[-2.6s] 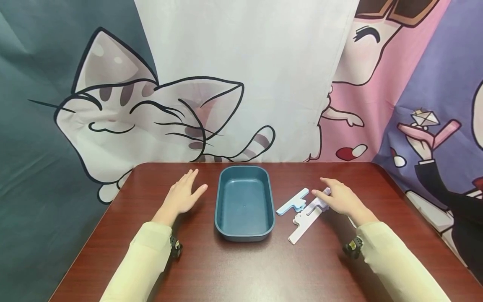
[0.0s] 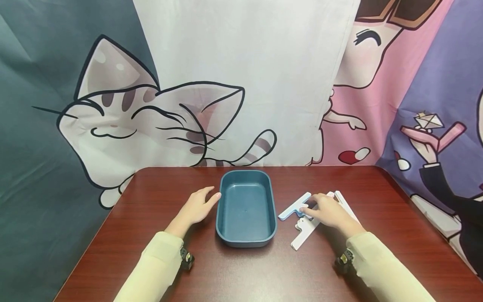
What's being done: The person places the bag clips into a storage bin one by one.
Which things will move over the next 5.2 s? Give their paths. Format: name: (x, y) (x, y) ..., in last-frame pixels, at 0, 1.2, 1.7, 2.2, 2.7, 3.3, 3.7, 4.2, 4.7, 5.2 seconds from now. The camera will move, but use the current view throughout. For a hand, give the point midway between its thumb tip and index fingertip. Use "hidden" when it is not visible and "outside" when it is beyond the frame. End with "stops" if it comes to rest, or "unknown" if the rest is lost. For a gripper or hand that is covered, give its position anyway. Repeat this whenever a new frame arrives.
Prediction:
light blue bag clip: (295, 206) (295, 206) (296, 206) (296, 205) (295, 202) (294, 200) (295, 201) (292, 202) (289, 200) (287, 197)
left hand: (215, 190) (220, 200) stops
right hand: (305, 207) (302, 211) (301, 211) (301, 209) (302, 203) (300, 199) (300, 198) (298, 198) (297, 196) (296, 194)

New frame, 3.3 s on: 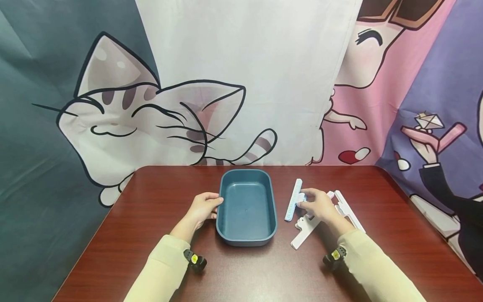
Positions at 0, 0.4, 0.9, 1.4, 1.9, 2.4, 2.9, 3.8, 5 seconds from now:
light blue bag clip: (294, 200) (295, 200) (292, 202) (289, 199) (287, 196) (286, 195) (283, 195) (278, 195) (271, 196)
right hand: (300, 199) (300, 197) (299, 197) (298, 196) (297, 194) (295, 192) (292, 192) (286, 191) (278, 191)

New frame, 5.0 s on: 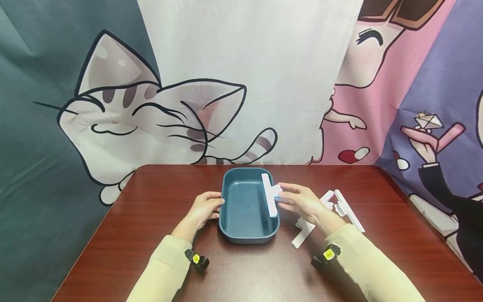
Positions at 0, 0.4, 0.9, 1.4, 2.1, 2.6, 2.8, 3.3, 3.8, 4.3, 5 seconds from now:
light blue bag clip: (271, 195) (269, 195) (266, 196) (262, 197) (259, 198) (257, 198) (256, 199) (254, 201) (251, 202) (248, 202) (247, 203)
right hand: (278, 191) (277, 190) (274, 191) (270, 192) (267, 193) (264, 193) (262, 194) (260, 195) (257, 197) (255, 198) (252, 199)

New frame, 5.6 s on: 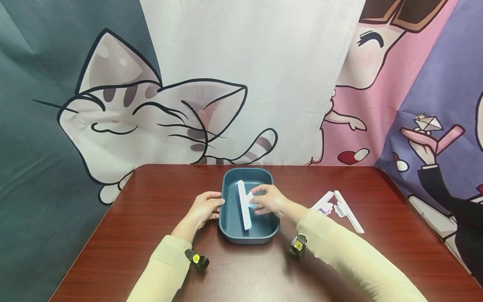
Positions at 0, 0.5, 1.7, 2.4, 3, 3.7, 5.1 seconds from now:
light blue bag clip: (245, 204) (242, 205) (236, 210) (236, 213) stops
right hand: (249, 199) (246, 199) (241, 208) (241, 212) (241, 214) (239, 208) (239, 209)

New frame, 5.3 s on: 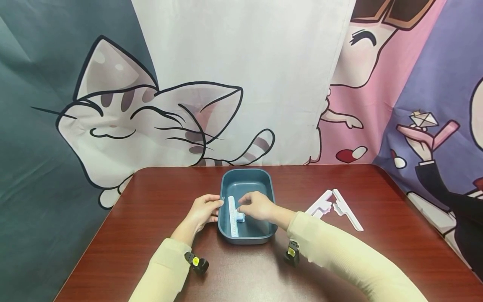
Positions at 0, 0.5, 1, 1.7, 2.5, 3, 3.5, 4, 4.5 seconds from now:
right hand: (237, 208) (237, 208) (238, 208) (242, 206) (246, 205) (249, 204) (252, 203) (254, 202) (257, 202)

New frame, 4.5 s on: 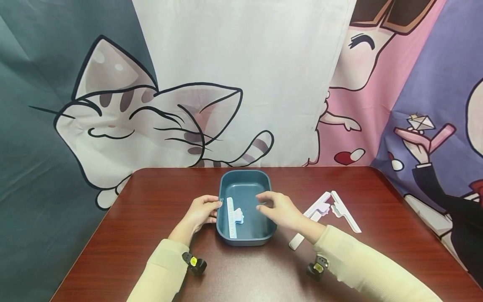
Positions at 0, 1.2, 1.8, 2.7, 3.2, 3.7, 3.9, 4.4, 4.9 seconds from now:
right hand: (256, 204) (265, 202) (269, 203) (274, 205) (276, 205) (280, 206) (281, 207) (288, 204) (293, 205)

